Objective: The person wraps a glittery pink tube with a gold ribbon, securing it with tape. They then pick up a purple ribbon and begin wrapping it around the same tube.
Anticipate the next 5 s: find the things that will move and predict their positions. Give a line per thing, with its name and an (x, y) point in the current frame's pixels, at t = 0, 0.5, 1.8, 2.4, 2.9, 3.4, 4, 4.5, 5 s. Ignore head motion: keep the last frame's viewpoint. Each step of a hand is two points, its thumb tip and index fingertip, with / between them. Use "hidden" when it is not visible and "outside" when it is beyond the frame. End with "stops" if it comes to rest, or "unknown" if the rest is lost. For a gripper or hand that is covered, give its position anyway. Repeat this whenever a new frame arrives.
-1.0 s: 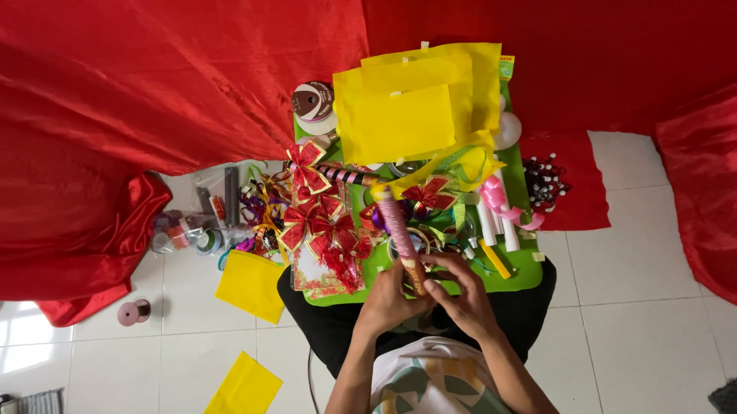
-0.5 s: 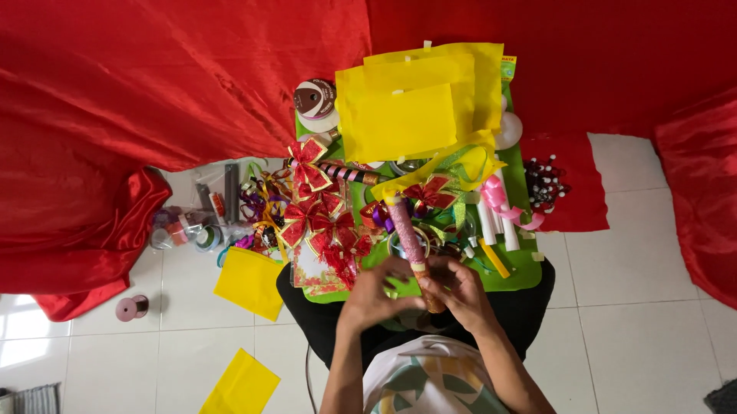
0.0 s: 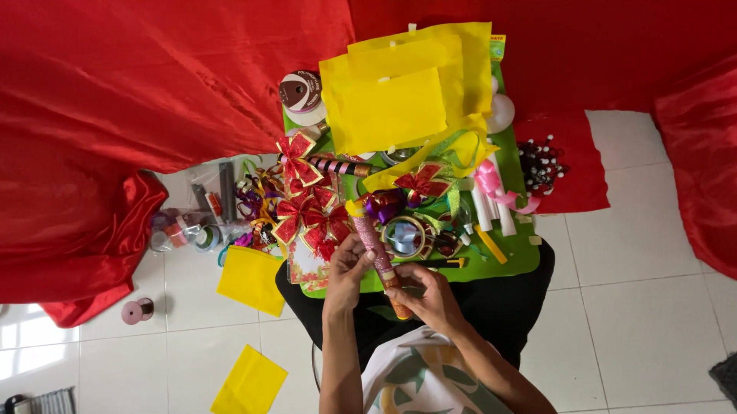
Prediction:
glittery pink tube with yellow ends: (379, 260) (354, 274) (355, 262) (341, 254) (293, 245) (293, 247) (318, 244) (365, 250) (377, 267)
purple ribbon strip: (388, 209) (388, 209) (402, 229) (401, 235) (401, 218) (421, 209) (465, 177) (411, 227) (419, 260)
left hand: (378, 252)/(379, 234) (315, 250)/(352, 238) (365, 242)/(367, 236) (356, 229)/(353, 223) (302, 217)/(294, 215) (307, 222)/(296, 220) (353, 225)/(340, 225) (423, 253)/(404, 239) (405, 254)/(400, 257)
right hand: (384, 294)/(391, 273) (364, 308)/(365, 290) (416, 230)/(394, 213) (440, 239)/(429, 226) (496, 213)/(491, 206) (536, 194)/(527, 183) (594, 111)/(610, 95) (431, 226)/(428, 218) (404, 255)/(405, 242)

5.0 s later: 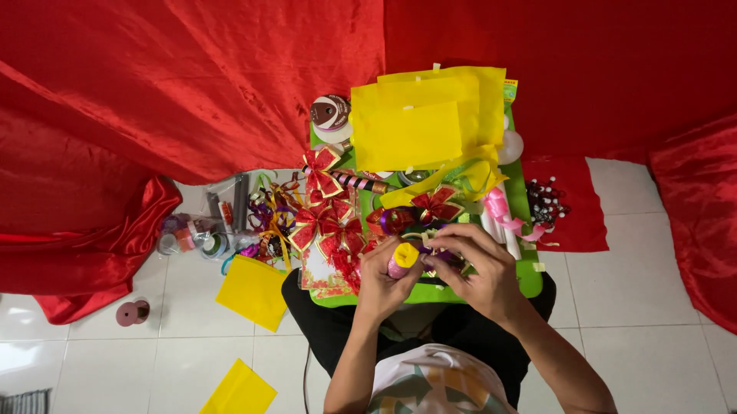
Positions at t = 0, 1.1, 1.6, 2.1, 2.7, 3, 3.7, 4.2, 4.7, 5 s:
glittery pink tube with yellow ends: (398, 268) (402, 278) (412, 259) (400, 272) (402, 273) (401, 271) (403, 277) stops
purple ribbon strip: (443, 258) (445, 249) (452, 230) (452, 231) (452, 262) (451, 232) (452, 263) (451, 230) stops
left hand: (426, 258)/(421, 260) (402, 256)/(404, 227) (423, 255)/(422, 244) (440, 267)/(427, 249) (441, 265)/(432, 250) (439, 260)/(430, 244) (439, 264)/(433, 249) (452, 279)/(432, 255) (444, 271)/(432, 261) (448, 272)/(433, 263)
right hand: (428, 254)/(430, 242) (465, 240)/(462, 235) (448, 262)/(446, 251) (448, 262)/(445, 248) (454, 254)/(449, 235) (461, 258)/(458, 236) (446, 252)/(446, 241) (446, 256)/(449, 253) (457, 253)/(448, 256) (453, 255)/(452, 257)

